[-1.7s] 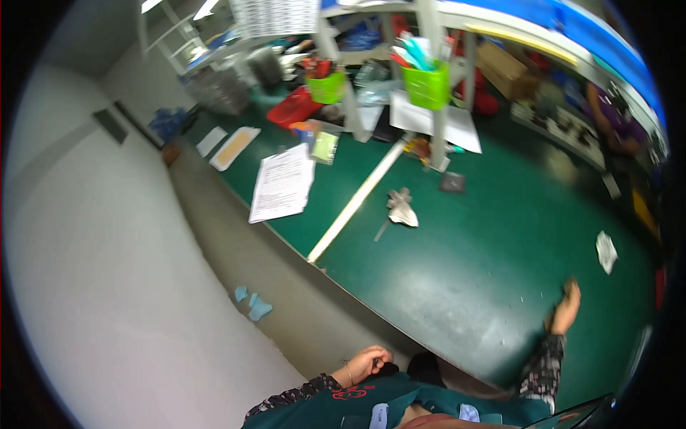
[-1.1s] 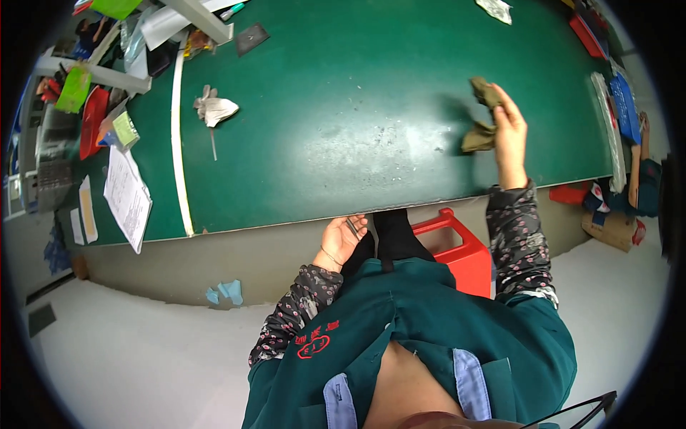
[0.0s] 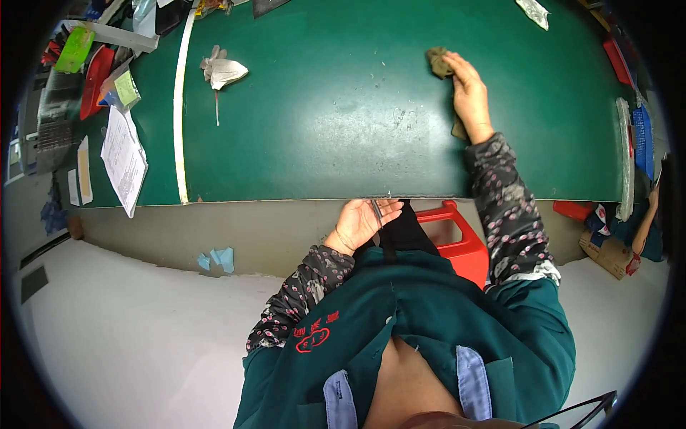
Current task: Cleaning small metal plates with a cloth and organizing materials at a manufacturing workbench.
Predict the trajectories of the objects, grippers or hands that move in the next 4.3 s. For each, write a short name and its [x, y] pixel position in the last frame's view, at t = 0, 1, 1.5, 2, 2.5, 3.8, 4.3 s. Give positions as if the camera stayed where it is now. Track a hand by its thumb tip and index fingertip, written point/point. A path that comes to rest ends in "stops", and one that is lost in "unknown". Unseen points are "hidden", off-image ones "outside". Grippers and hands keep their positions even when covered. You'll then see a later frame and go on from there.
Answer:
olive green cloth: [439, 64] [337, 139] [475, 99] [360, 187] [294, 124] [442, 108] [552, 108]
small dark metal pieces: [376, 210] [351, 208] [356, 217] [349, 212] [320, 215] [290, 230] [282, 233]
left hand: [367, 193]/[389, 195] [337, 190]/[359, 184] [346, 200]/[365, 205] [335, 196]/[354, 194] [307, 206]/[318, 205] [278, 217]/[285, 224] [271, 218]/[279, 226]
right hand: [450, 78]/[437, 62] [363, 135]/[338, 132] [495, 87]/[483, 72] [377, 180]/[350, 163] [338, 132]/[300, 132] [464, 98]/[446, 87] [562, 91]/[569, 85]

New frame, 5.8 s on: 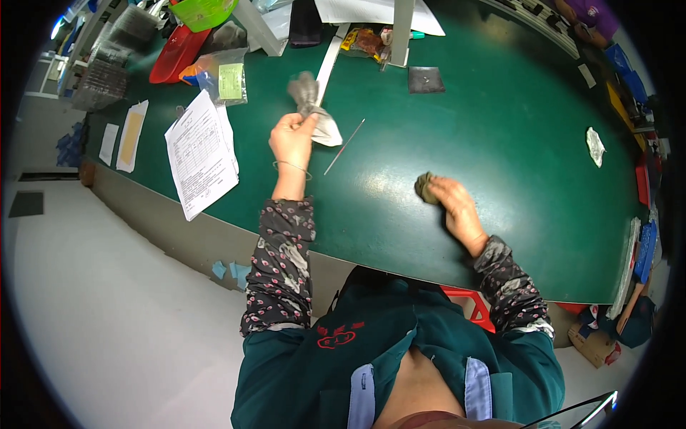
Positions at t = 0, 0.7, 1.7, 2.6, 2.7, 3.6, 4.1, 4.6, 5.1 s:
olive green cloth: [426, 188] [351, 240] [329, 241] [350, 158] [350, 158] [350, 158] [350, 158] [298, 216] [277, 254]
gray and white work glove: [314, 109] [306, 127] [306, 127] [487, 167] [499, 169] [568, 129] [345, 183] [281, 183] [274, 202]
stained white rag: [595, 147] [595, 147] [595, 147] [595, 147] [595, 147] [572, 121] [375, 175] [313, 199] [284, 234]
thin metal rod: [344, 147] [339, 143] [267, 254] [361, 187] [359, 186] [369, 219] [324, 237] [236, 230] hidden
left hand: [316, 117]/[307, 121] [329, 158]/[325, 161] [268, 255]/[269, 255] [348, 184]/[349, 182] [347, 182]/[347, 180] [358, 221]/[356, 223] [317, 232]/[317, 235] [244, 223]/[246, 221] [277, 223]/[279, 220]
right hand: [447, 201]/[432, 187] [376, 255]/[362, 250] [345, 243]/[338, 246] [497, 170]/[497, 167] [509, 174]/[513, 169] [571, 139]/[576, 135] [372, 183]/[368, 164] [295, 200]/[298, 159] [268, 238]/[271, 203]

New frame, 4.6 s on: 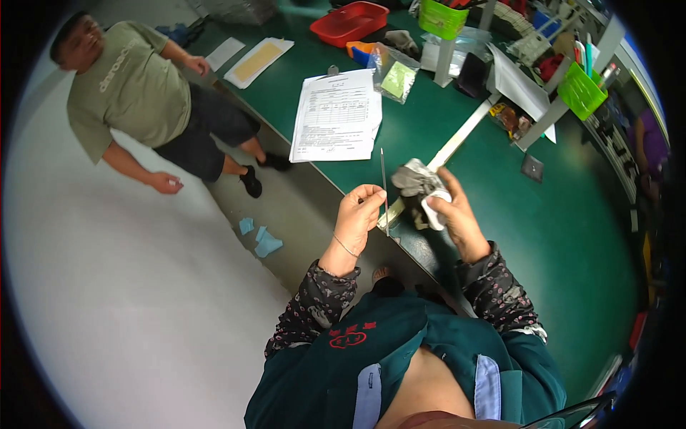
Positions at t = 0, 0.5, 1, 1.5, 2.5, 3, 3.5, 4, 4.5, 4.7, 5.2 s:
olive green cloth: [420, 214] [398, 233] [433, 237] [443, 245] [447, 242] [448, 242] [444, 241] [446, 242] stops
gray and white work glove: [416, 182] [410, 192] [490, 229] [485, 248] stops
stained white rag: [436, 208] [407, 221] [484, 252] [488, 261] hidden hidden hidden hidden hidden hidden hidden
gray pen-like tool with blue end: hidden hidden hidden hidden hidden hidden [584, 73] [584, 73] [599, 83] [608, 89] [606, 61]
left hand: [382, 193]/[381, 193] [398, 210]/[400, 209] [388, 199]/[396, 211] [422, 181]/[425, 205] [583, 156]/[581, 141] [587, 87]/[589, 81] [579, 103]/[574, 80] [584, 109]/[581, 87] [593, 102]/[586, 90] [611, 64]/[604, 59] unknown
right hand: [428, 201]/[435, 173] [395, 217]/[403, 192] [474, 243]/[473, 236] [480, 261]/[492, 246] [487, 270]/[500, 251] [483, 269]/[498, 249] stops

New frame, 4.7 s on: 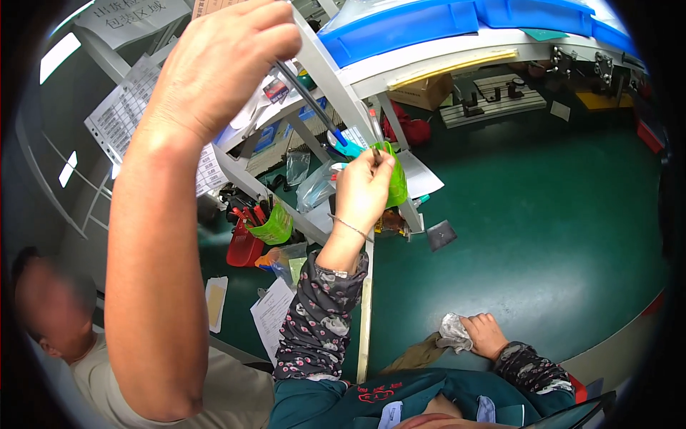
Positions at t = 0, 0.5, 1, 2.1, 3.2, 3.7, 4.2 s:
olive green cloth: [416, 355] [415, 357] [413, 352] [415, 361] [422, 363] [423, 361] [337, 310]
gray and white work glove: [454, 332] [452, 334] [454, 331] [426, 321] [420, 332] [422, 329] [312, 318]
gray pen-like tool with blue end: [376, 157] [327, 168] hidden [379, 147] stops
left hand: [352, 133]/[347, 135] [220, 55]/[227, 56] [258, 195]/[256, 179] [305, 331]/[308, 328] [301, 241]/[294, 237] [280, 242]/[282, 239] [281, 321]/[287, 315]
right hand: [464, 341]/[462, 321] [463, 343]/[461, 322] [462, 338]/[453, 321] [438, 325]/[431, 304] [428, 338]/[431, 315] [431, 337]/[431, 314] [357, 349]/[344, 312]

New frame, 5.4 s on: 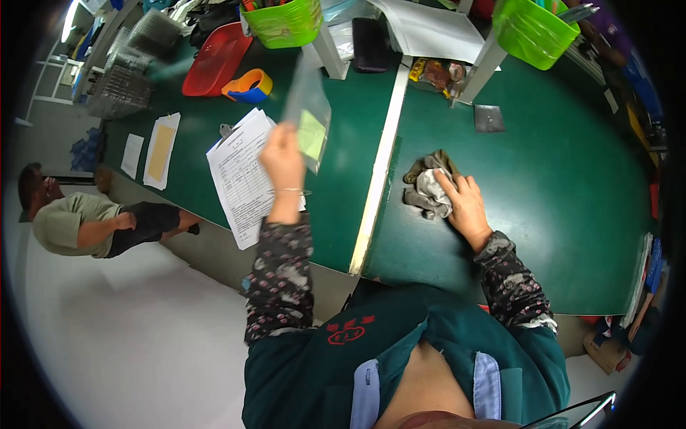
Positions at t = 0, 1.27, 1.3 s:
olive green cloth: [442, 163] [260, 270] [247, 260]
gray and white work glove: [427, 191] [248, 250] [233, 241]
clear plastic bag with green note: [309, 120] [211, 364] [209, 365]
left hand: [290, 128]/[292, 123] [215, 378]/[216, 372] [212, 381]/[212, 375]
right hand: [451, 201]/[441, 172] [264, 257]/[241, 246] [247, 243]/[224, 231]

